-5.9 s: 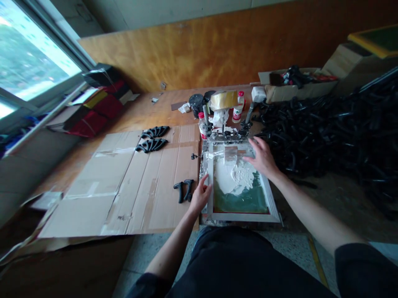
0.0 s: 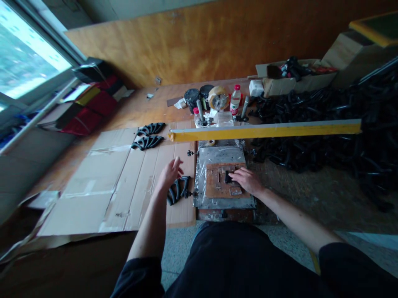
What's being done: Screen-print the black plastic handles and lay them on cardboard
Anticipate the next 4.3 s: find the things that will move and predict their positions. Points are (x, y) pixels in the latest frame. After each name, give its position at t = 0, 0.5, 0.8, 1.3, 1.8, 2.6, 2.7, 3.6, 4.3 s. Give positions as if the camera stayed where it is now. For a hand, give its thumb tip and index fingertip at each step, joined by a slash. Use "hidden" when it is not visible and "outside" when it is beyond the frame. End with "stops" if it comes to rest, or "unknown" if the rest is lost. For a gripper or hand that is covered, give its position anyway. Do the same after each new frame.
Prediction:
yellow-edged printing screen frame: (249, 131) (236, 175) (234, 174) (234, 175) (240, 173) (245, 134) (245, 134) (251, 154) (236, 175)
ink-covered squeegee: (225, 119) (225, 119) (221, 155) (219, 180) (227, 122) (227, 122) (227, 122) (227, 122) (220, 183)
black plastic handle: (230, 177) hidden hidden hidden hidden (185, 196) (154, 203) stops
black plastic handle: hidden hidden hidden hidden hidden hidden (264, 155) (228, 178) hidden
right hand: (236, 178)/(230, 175) (254, 156)/(250, 152) (226, 160)/(225, 153) (230, 180)/(227, 182) (243, 135)/(243, 126) (250, 165)/(245, 165) (267, 156)/(262, 156) (234, 176)/(230, 172) (233, 182)/(229, 184)

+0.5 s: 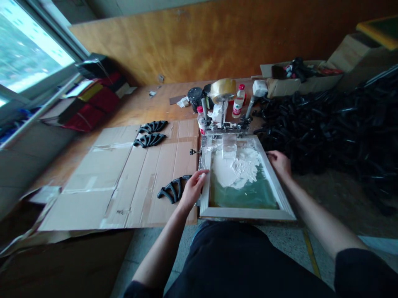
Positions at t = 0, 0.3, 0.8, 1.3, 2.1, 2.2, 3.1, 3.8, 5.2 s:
yellow-edged printing screen frame: (239, 175) (236, 174) (236, 175) (244, 173) (249, 134) (249, 134) (254, 155) (237, 176) (244, 123)
ink-covered squeegee: (229, 148) (229, 154) (227, 179) (235, 121) (235, 121) (235, 121) (235, 121) (227, 183) (223, 114)
black plastic handle: hidden hidden hidden hidden (187, 195) (156, 201) stops
black plastic handle: hidden hidden hidden hidden hidden (268, 156) (231, 178) hidden (222, 179)
left hand: (205, 173)/(207, 171) (209, 183)/(206, 174) (209, 183)/(206, 175) (199, 167)/(206, 166) (182, 190)/(189, 194) (166, 195)/(173, 201) (192, 142)/(209, 149) (210, 182)/(207, 174) (224, 178)/(230, 183)
right hand: (258, 157)/(254, 152) (229, 160)/(229, 153) (233, 180)/(230, 182) (248, 135)/(248, 126) (253, 166)/(248, 166) (270, 157)/(265, 157) (237, 176)/(233, 172) (236, 182)/(232, 184) (228, 180)/(229, 182)

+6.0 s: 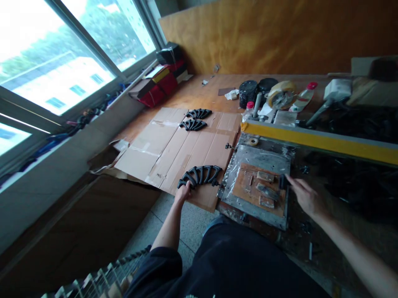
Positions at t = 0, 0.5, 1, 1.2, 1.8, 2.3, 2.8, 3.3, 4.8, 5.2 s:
yellow-edged printing screen frame: (323, 139) (323, 139) (323, 139) (323, 139) (323, 139) (323, 139) (323, 139) (314, 160) (269, 185) (283, 185)
ink-covered squeegee: (285, 118) (285, 118) (285, 118) (285, 118) (285, 118) (285, 118) (285, 118) (285, 118) (261, 192) (279, 122)
black plastic handle: (209, 173) (209, 173) (203, 168) (200, 165) (193, 135) (197, 138) stops
black plastic handle: (202, 174) (202, 174) (197, 170) (195, 166) (190, 135) (192, 138) stops
black plastic handle: (196, 175) (196, 175) (191, 171) (189, 166) (186, 134) (187, 137) stops
black plastic handle: (190, 178) (190, 178) (184, 174) (182, 168) (181, 134) (182, 137) stops
black plastic handle: (183, 183) (181, 183) (177, 180) (175, 172) (175, 135) (177, 138) stops
black plastic handle: (283, 181) (254, 183) (265, 184) (265, 184) (265, 184) (265, 184) (265, 184) (265, 184) hidden hidden
left hand: (189, 181)/(190, 189) (204, 181)/(199, 175) (202, 181)/(198, 174) (198, 178)/(195, 171) (190, 145)/(189, 139) (191, 156)/(183, 149) (204, 170)/(194, 166) (242, 131)/(251, 135) (239, 178)/(237, 171) (238, 162)/(242, 163)
right hand: (295, 187)/(286, 176) (244, 181)/(240, 180) (200, 177)/(203, 176) (198, 176)/(200, 172) (204, 187)/(203, 177) (226, 173)/(225, 175) (388, 198)/(388, 201) (369, 196)/(370, 195) (266, 193)/(260, 193) (306, 141)/(307, 131)

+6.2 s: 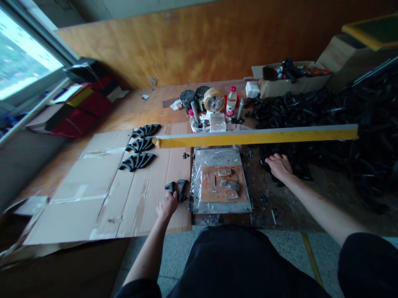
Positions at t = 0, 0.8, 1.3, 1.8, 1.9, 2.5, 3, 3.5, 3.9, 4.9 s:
yellow-edged printing screen frame: (243, 136) (235, 179) (230, 177) (230, 178) (230, 178) (243, 135) (243, 135) (243, 135) (237, 173) (230, 178)
ink-covered squeegee: (218, 123) (218, 123) (220, 174) (224, 190) (223, 172) (218, 122) (218, 122) (218, 122) (218, 122) (218, 182)
black plastic handle: (205, 182) (170, 192) stops
black plastic handle: (267, 166) hidden hidden hidden hidden (223, 179) (198, 187) (160, 200) stops
black plastic handle: hidden hidden hidden hidden hidden hidden (267, 160) (223, 182) hidden hidden

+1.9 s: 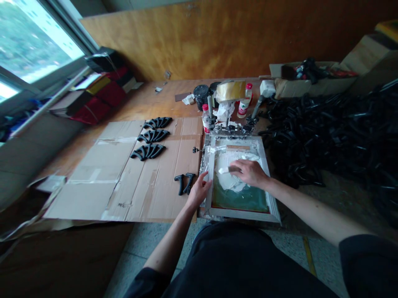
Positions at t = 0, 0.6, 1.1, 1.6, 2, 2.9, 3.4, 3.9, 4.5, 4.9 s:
yellow-edged printing screen frame: (240, 175) (266, 131) (266, 131) (266, 131) (253, 169) (239, 175) (248, 158) (262, 130) stops
ink-covered squeegee: (234, 169) (234, 118) (234, 118) (234, 118) (234, 118) (229, 179) (234, 116) stops
black plastic handle: hidden (233, 176) (210, 181) (175, 188) stops
black plastic handle: hidden hidden (280, 161) (237, 178) hidden hidden hidden (235, 175) (171, 197) (169, 196)
black plastic handle: hidden hidden hidden hidden hidden hidden hidden hidden (285, 181) (231, 180)
left hand: (211, 180)/(208, 173) (205, 147)/(213, 147) unknown
right hand: (232, 173)/(228, 168) (241, 173)/(244, 174) (274, 167)/(268, 168) (241, 176)/(233, 172) unknown

